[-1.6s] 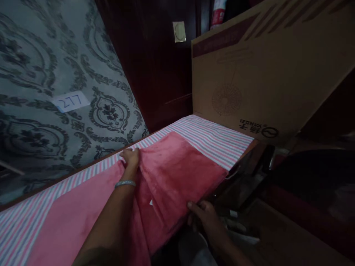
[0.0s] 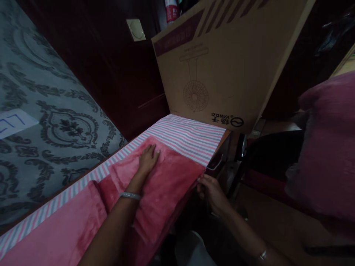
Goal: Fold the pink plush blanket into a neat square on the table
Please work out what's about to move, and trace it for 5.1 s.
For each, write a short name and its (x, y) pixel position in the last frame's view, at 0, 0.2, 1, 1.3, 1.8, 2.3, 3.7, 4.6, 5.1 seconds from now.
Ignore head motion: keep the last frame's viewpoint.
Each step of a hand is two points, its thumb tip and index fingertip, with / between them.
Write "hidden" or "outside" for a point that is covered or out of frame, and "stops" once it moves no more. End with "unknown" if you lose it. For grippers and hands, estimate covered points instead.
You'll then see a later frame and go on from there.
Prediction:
pink plush blanket: (115, 207) (113, 197) (141, 195) (132, 206) (126, 214) (113, 221) (111, 237) (90, 244) (91, 246)
left hand: (158, 151)/(155, 145) (151, 140)/(150, 138) (151, 138)/(150, 141) (147, 144)/(145, 146) (133, 154)/(133, 156) (126, 163)/(123, 166) (119, 171)/(110, 170) (128, 190)/(121, 187) unknown
right hand: (196, 178)/(198, 183) (195, 177)/(196, 182) (197, 170)/(200, 181) (196, 173)/(200, 186) (180, 190)/(187, 197) (175, 205)/(178, 210) (152, 241)/(157, 242) (155, 245)/(161, 245) (155, 202)/(154, 179)

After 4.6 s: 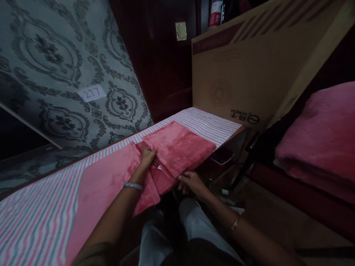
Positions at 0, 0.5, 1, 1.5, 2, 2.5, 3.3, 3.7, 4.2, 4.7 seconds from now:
right hand: (176, 176)/(177, 181) (178, 156)/(177, 143) (168, 167)/(165, 159) (183, 146)/(182, 137) (174, 137)/(172, 129) (171, 132)/(171, 128) (169, 131)/(170, 126) (174, 135)/(174, 130) (177, 134)/(177, 129) (191, 147)/(191, 139)

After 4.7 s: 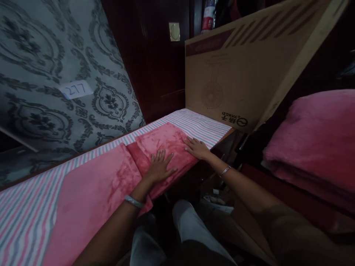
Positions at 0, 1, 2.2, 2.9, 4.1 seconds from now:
left hand: (177, 169)/(173, 154) (137, 186)/(132, 174) (165, 181)/(166, 183) (160, 175)/(165, 177) (163, 165)/(158, 154)
right hand: (184, 148)/(183, 141) (185, 150)/(184, 142) (196, 146)/(195, 143) (196, 146)/(194, 143) (197, 144)/(197, 142)

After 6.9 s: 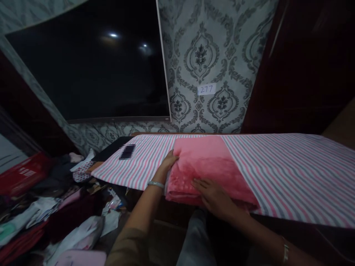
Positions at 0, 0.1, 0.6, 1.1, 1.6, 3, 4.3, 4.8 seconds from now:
left hand: (181, 157)/(179, 149) (182, 154)/(177, 144) (197, 167)/(191, 154) (198, 169)/(192, 155) (199, 170)/(192, 154) (199, 165)/(194, 152) (226, 194)/(225, 175) (226, 187)/(227, 186)
right hand: (204, 194)/(189, 184) (200, 191)/(190, 184) (203, 178)/(199, 165) (205, 180)/(201, 165) (184, 146)/(180, 142) (216, 140)/(216, 134) (250, 200)/(244, 184) (253, 193)/(245, 186)

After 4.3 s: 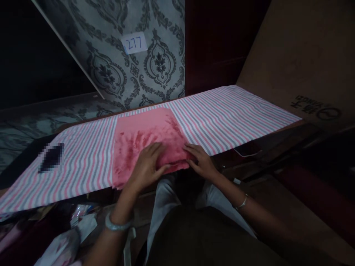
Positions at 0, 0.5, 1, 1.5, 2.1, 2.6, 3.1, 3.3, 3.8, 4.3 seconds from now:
left hand: (168, 164)/(166, 146) (168, 157)/(171, 154) (166, 150)/(165, 157) (167, 156)/(169, 148) (164, 155)/(167, 150) (162, 163)/(168, 158) (148, 167)/(152, 164) (148, 169)/(151, 167) (132, 177)/(135, 175) (121, 182)/(124, 181)
right hand: (187, 159)/(182, 148) (189, 152)/(183, 149) (185, 157)/(177, 153) (183, 148)/(178, 149) (181, 155)/(176, 155) (183, 154)/(179, 155) (184, 156)/(179, 157) (184, 158)/(179, 158) stops

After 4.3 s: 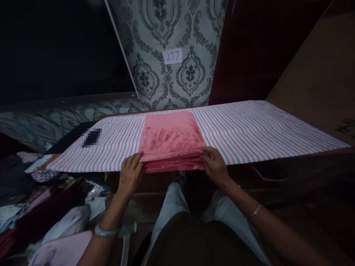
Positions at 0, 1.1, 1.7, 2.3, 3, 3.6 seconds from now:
left hand: (142, 166)/(145, 166) (138, 170)/(141, 166) (143, 172)/(147, 167) (145, 165)/(147, 162) (187, 168)/(190, 164) (189, 159)/(192, 151)
right hand: (201, 158)/(197, 159) (194, 162)/(190, 162) (195, 164)/(191, 162) (199, 159)/(194, 157) (210, 161)/(206, 155) (211, 160)/(208, 159)

